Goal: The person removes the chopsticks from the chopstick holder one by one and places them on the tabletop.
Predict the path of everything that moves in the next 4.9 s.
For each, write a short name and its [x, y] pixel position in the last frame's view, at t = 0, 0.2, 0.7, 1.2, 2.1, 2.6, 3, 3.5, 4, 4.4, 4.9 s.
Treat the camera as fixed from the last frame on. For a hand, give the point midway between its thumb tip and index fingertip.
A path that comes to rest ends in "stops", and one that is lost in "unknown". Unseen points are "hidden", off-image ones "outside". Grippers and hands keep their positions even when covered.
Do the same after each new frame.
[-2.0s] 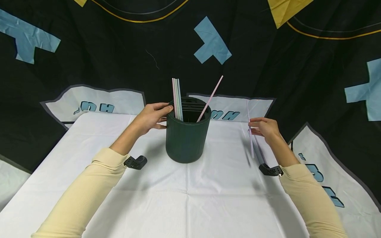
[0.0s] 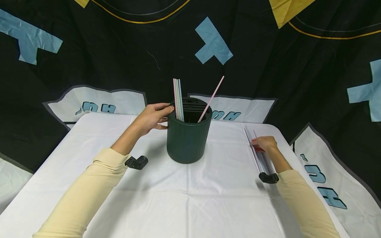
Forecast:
pink straw-like chopstick: [211, 99] [211, 99] [211, 99] [211, 99] [211, 99] [211, 99] [211, 99] [211, 100] [212, 99] [219, 95] [236, 82]
right hand: [253, 141] [253, 141] [253, 143] [254, 140] [235, 113] [220, 105] [213, 103] [211, 105] [212, 104] [221, 93] [241, 77]

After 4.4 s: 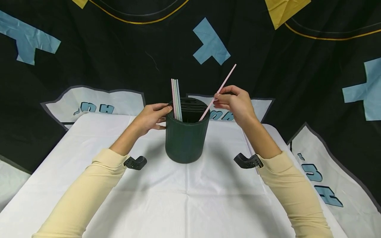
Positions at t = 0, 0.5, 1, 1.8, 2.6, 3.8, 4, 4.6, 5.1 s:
pink straw-like chopstick: [217, 95] [233, 82] [245, 89] [244, 123] [247, 141] [246, 151] stops
right hand: [219, 93] [238, 77] [249, 82] [246, 114] [247, 132] [246, 142] [246, 142] [246, 134] [233, 115]

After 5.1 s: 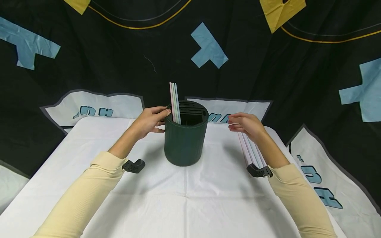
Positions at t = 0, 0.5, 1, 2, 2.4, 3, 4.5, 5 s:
light blue straw-like chopstick: [178, 103] [178, 103] [178, 103] [180, 103] [189, 95] [212, 86] [239, 148] [238, 153]
right hand: [232, 117] [209, 101] [187, 102] [180, 104] [189, 91] [219, 71] [239, 135] [238, 137]

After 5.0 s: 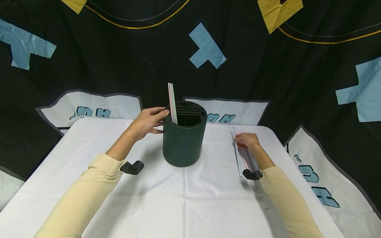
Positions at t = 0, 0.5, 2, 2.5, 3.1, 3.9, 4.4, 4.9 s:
pale green straw-like chopstick: [174, 103] [174, 103] [174, 103] [176, 103] [195, 93] [219, 92] [226, 112] [232, 128]
right hand: [236, 137] [237, 140] [177, 107] [178, 107] [198, 89] [226, 80] [230, 99] [234, 115]

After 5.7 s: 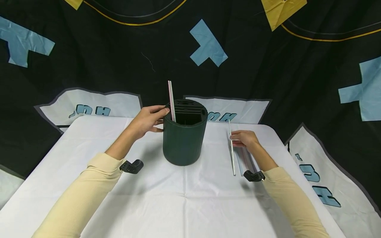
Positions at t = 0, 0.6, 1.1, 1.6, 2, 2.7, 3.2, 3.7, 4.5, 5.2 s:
pale green straw-like chopstick: [232, 147] [231, 153] [233, 154] [232, 157] stops
pale green straw-like chopstick: [173, 101] [173, 101] [173, 101] [173, 101] [173, 101] [173, 101] [173, 101] [173, 101] [176, 99] [196, 92]
right hand: [232, 135] [232, 139] [232, 140] [234, 139] [234, 129] [206, 103] [182, 101] [175, 105] [177, 103] [198, 88]

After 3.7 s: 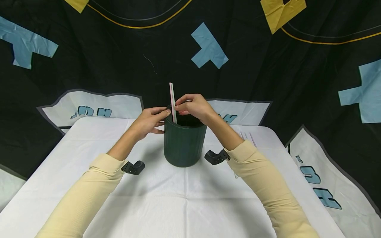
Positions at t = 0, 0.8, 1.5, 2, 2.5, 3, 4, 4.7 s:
pale green straw-like chopstick: [174, 103] [178, 101] [197, 94] [216, 92] [229, 101] [229, 124] [227, 149] [227, 155]
right hand: [176, 107] [178, 104] [199, 89] [224, 81] [236, 89] [233, 112] [227, 138] [226, 142]

